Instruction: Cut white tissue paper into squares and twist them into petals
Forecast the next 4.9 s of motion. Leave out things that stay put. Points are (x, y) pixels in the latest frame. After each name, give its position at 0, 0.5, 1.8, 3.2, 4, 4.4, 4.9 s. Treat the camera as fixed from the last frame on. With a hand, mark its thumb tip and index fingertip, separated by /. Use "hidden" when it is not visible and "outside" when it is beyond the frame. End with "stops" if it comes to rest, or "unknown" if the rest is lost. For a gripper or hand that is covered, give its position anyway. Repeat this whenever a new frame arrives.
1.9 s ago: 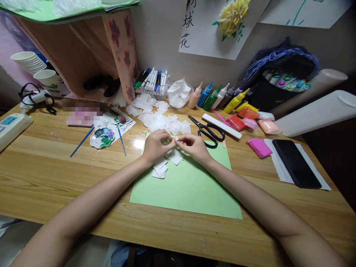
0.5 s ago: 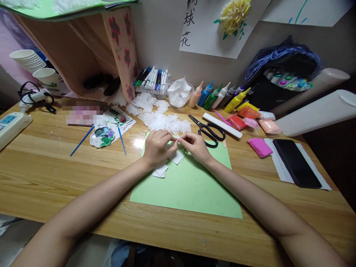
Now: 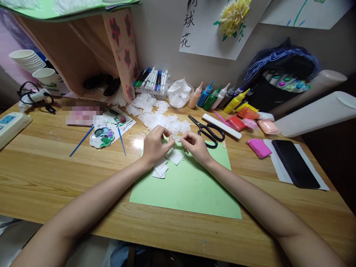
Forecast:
white tissue square: (177, 139) (176, 139) (173, 127) hidden hidden hidden hidden
white tissue square: (176, 157) (176, 157) (176, 157) (177, 148) (174, 143) (173, 139) (177, 140)
left hand: (170, 137)/(169, 139) (176, 140)/(172, 137) (160, 126)/(160, 124) (179, 143)/(177, 147) (175, 142)/(171, 152) (173, 134)/(168, 143) (176, 137)/(173, 136)
right hand: (180, 139)/(182, 143) (179, 141)/(180, 144) (187, 129)/(186, 137) (183, 136)/(186, 139) (176, 141)/(176, 140) (176, 141)/(177, 143) (178, 136)/(180, 144)

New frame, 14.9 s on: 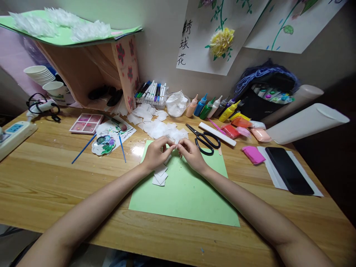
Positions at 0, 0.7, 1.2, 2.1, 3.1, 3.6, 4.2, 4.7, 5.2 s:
white tissue square: (176, 146) (176, 146) (175, 145) (173, 138) (176, 147) stops
left hand: (175, 146)/(175, 148) (175, 147)/(174, 149) (169, 144)/(168, 145) (168, 138)/(167, 141) (177, 148)/(175, 146) (176, 144)/(175, 146) (172, 142)/(169, 145) (175, 147)/(174, 146) (174, 146)/(175, 147)
right hand: (178, 145)/(179, 149) (177, 146)/(180, 150) (179, 147)/(181, 149) (183, 139)/(179, 138) (179, 142)/(179, 154) (175, 146)/(177, 145) (176, 146)/(175, 149) (178, 144)/(179, 155) (175, 148)/(171, 150)

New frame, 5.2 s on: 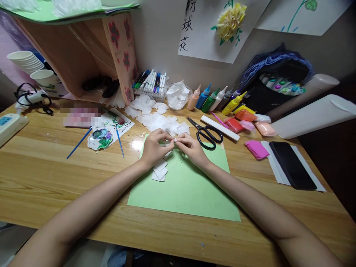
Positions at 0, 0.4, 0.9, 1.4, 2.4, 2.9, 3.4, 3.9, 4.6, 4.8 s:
white tissue square: (175, 140) (176, 140) (175, 140) (175, 141) (175, 139) (175, 141) (175, 136) (176, 139) (166, 130) (166, 126)
left hand: (174, 141)/(175, 141) (176, 142)/(174, 143) (174, 142)/(173, 144) (174, 143)/(173, 145) (175, 143)/(176, 141) (174, 142)/(173, 143) (169, 136)/(168, 136) (173, 140)/(172, 141) (153, 126)/(151, 122) (154, 130)/(150, 121)
right hand: (176, 142)/(171, 145) (177, 141)/(175, 149) (176, 142)/(176, 150) (176, 143)/(174, 149) (177, 141)/(174, 146) (177, 143)/(173, 147) (180, 138)/(176, 142) (178, 142)/(175, 144) (181, 136)/(175, 132) (184, 135)/(185, 131)

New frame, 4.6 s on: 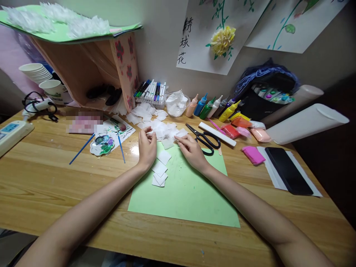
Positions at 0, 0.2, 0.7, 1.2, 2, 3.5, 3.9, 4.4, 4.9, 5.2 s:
white tissue square: (166, 136) (166, 133) (170, 135) (171, 136) (173, 136) hidden hidden hidden hidden hidden
white tissue square: (164, 157) (164, 157) (164, 157) (164, 157) (167, 155) (176, 146) stops
left hand: (154, 133)/(152, 129) (154, 136)/(151, 128) (159, 139)/(161, 134) (159, 140)/(162, 135) (169, 145)/(173, 144) (175, 146)/(174, 148) (173, 148)/(170, 150) stops
right hand: (180, 142)/(174, 138) (184, 141)/(184, 137) (182, 142)/(183, 138) (183, 139)/(182, 140) (184, 137)/(182, 135) (177, 144)/(175, 151) (175, 147)/(173, 152) stops

